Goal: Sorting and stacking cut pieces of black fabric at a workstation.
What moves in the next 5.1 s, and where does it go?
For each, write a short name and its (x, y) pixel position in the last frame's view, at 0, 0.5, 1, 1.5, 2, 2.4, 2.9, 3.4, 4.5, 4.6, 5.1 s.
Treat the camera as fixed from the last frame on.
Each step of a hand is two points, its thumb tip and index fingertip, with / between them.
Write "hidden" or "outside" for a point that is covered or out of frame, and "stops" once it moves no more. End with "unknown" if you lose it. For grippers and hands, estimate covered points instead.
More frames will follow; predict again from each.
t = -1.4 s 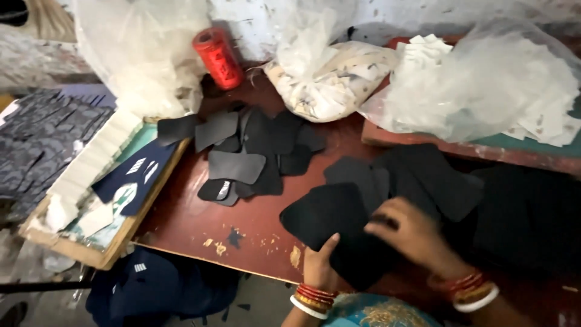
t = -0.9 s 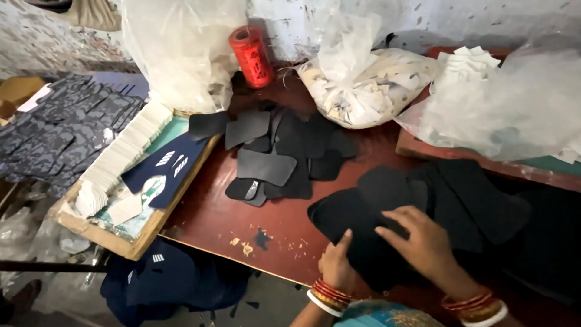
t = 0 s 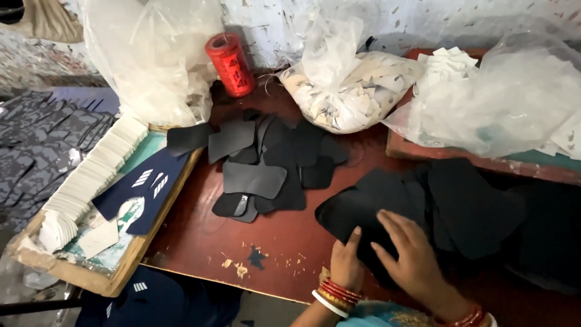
large black fabric piece: (363, 229) (367, 225) (385, 222) (389, 214) hidden hidden hidden hidden hidden hidden hidden
black fabric piece: (286, 182) (286, 182) (286, 182) (270, 191) (345, 230) (345, 238) (342, 231) (385, 212) hidden hidden hidden
long black fabric piece: hidden hidden hidden (282, 167) (282, 167) (282, 167) (282, 167) (282, 167) (376, 199) (383, 194) (387, 193)
left hand: (356, 229)/(365, 228) (357, 224)/(363, 226) (300, 207)/(300, 193) (248, 188)/(250, 186) (340, 228)/(334, 221) (328, 224)/(333, 223) (318, 220)/(325, 213) (330, 213)/(326, 202) (323, 211)/(327, 200) (311, 205)/(309, 192) (299, 160)/(284, 149)
right hand: (376, 244)/(379, 216) (480, 204)/(495, 177) (412, 229)/(407, 206) (381, 245)/(375, 230) (365, 234)/(374, 229) (477, 200)/(490, 185) (407, 238)/(399, 225) (408, 230)/(411, 216) (393, 223)/(386, 207) (408, 216)/(410, 195) (455, 203)/(457, 190)

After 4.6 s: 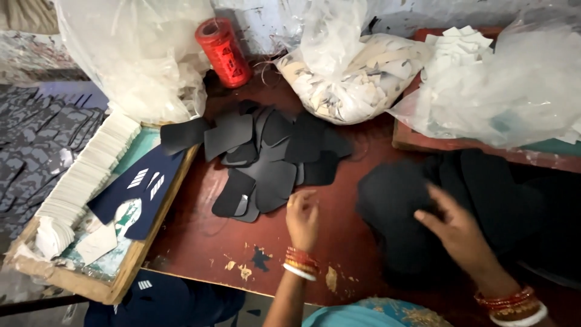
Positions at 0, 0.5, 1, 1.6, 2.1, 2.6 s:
rectangular black fabric piece: (305, 139) (302, 138) (293, 189) (295, 215) (309, 221) hidden
rounded black fabric panel: (492, 193) (492, 193) (492, 193) (492, 193) (491, 180) (375, 243)
left hand: (316, 203)/(314, 190) (302, 154)/(286, 143) (286, 204)/(278, 193) (283, 217)/(282, 208) (286, 218)/(287, 206) (325, 225)/(340, 211)
right hand: (420, 215)/(421, 191) (471, 201)/(472, 187) (434, 209)/(429, 201) (404, 226)/(386, 223) (509, 174)/(516, 158) (401, 239)/(393, 227)

